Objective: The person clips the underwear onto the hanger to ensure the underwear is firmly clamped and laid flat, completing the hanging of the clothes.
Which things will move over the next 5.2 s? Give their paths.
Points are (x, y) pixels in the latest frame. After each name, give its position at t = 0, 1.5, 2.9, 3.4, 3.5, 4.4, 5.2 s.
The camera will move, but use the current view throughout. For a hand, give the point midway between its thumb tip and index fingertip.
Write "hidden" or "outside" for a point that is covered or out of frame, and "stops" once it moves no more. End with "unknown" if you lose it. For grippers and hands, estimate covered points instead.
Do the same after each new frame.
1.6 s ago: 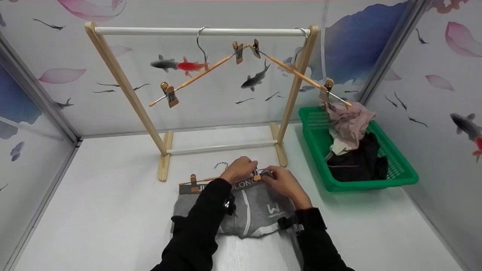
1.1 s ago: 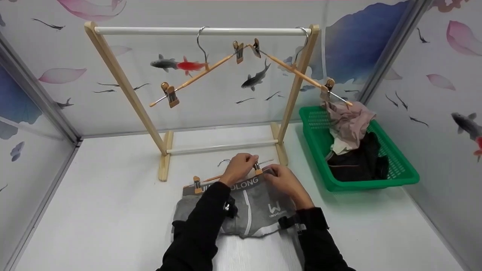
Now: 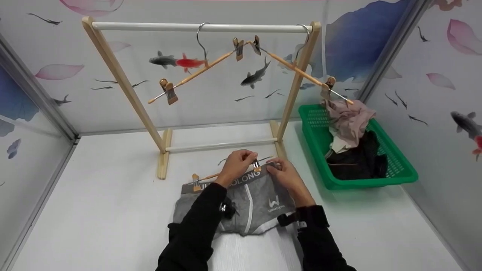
gray boxer briefs: (241, 203) (238, 207) (235, 205) (235, 203) (235, 202) (233, 188) (220, 189)
wooden clip hanger: (224, 172) (223, 177) (226, 177) (224, 175) (223, 172) (227, 155) (207, 155)
left hand: (260, 156) (255, 163) (227, 177) (223, 177) (222, 176) (224, 153) (199, 149)
right hand: (271, 166) (265, 166) (254, 181) (262, 171) (270, 165) (256, 166) (227, 175)

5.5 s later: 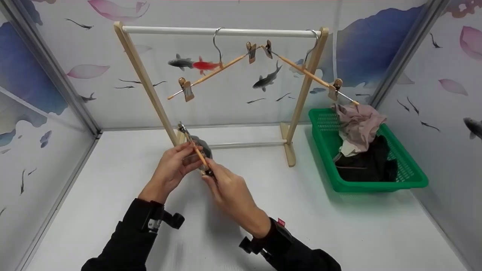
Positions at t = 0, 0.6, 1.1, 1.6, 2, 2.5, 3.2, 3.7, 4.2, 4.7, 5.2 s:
gray boxer briefs: (201, 151) (172, 127) (165, 101) (154, 140) (163, 90) (165, 89) (153, 116) (157, 110) stops
wooden clip hanger: (197, 151) (160, 117) (150, 84) (148, 71) stops
pink underwear with cream waistband: (360, 128) (360, 128) (360, 128) (360, 128) (360, 128) (360, 128) (360, 128) (360, 128) (360, 128) (360, 128) (358, 117)
left hand: (200, 145) (166, 106) (158, 78) (143, 61) (144, 66) (143, 69) (115, 84) (160, 129) (252, 158) (304, 174) (337, 189)
right hand: (208, 169) (163, 137) (145, 119) (154, 95) (151, 97) (152, 101) (166, 120) (222, 140) (301, 134) (338, 142) (341, 148)

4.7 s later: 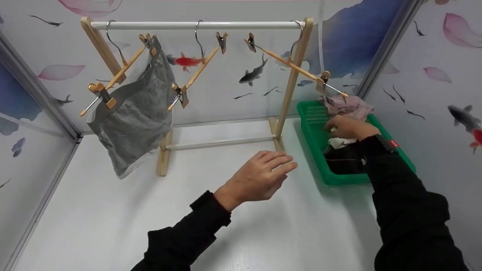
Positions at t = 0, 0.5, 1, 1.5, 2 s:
pink underwear with cream waistband: (349, 110) (345, 109) (344, 108) (341, 106) (317, 117)
left hand: (295, 171) (329, 184) (333, 178) (329, 176) (310, 150)
right hand: (328, 135) (330, 141) (337, 143) (337, 141) (324, 98)

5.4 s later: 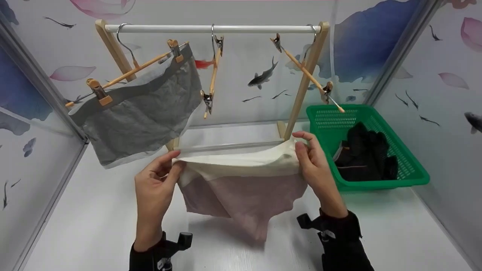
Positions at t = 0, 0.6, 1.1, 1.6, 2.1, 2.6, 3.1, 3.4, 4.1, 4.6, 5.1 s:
pink underwear with cream waistband: (242, 188) (240, 186) (237, 185) (233, 196) (232, 199) (230, 202) (231, 202) (231, 202) (233, 203) (235, 211) (236, 211)
left hand: (186, 158) (182, 156) (180, 157) (190, 161) (191, 167) (193, 173) (195, 164) (208, 170) (217, 212) (223, 217) (226, 219)
right hand: (296, 140) (284, 152) (292, 144) (280, 158) (270, 164) (270, 174) (272, 171) (267, 177) (261, 205) (261, 207) (257, 216)

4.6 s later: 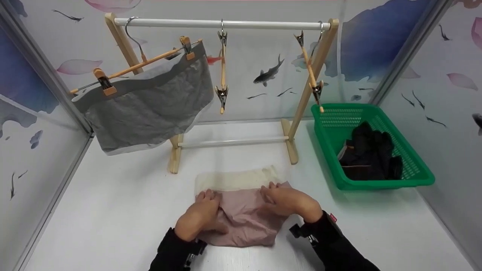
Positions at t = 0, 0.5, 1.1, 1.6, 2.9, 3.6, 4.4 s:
pink underwear with cream waistband: (241, 207) (242, 207) (245, 208) (265, 218) stops
left hand: (227, 213) (231, 214) (236, 219) (236, 194) (304, 85) (315, 77) (312, 78)
right hand: (265, 204) (261, 212) (263, 213) (269, 185) (331, 94) (332, 93) (320, 101)

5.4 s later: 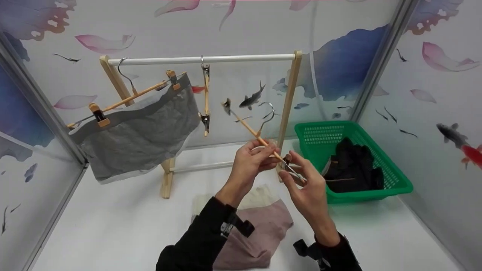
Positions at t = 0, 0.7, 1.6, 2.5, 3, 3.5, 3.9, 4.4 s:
pink underwear with cream waistband: (252, 228) (252, 228) (252, 228) (252, 228) (252, 228) (252, 228) (231, 223) (230, 223)
wooden clip hanger: (258, 137) (242, 164) (232, 178) (234, 182) (236, 184) stops
left hand: (277, 145) (210, 166) (201, 181) (205, 188) stops
right hand: (288, 163) (279, 173) (266, 169) (264, 173) (265, 175) (265, 176) (265, 183) (267, 183)

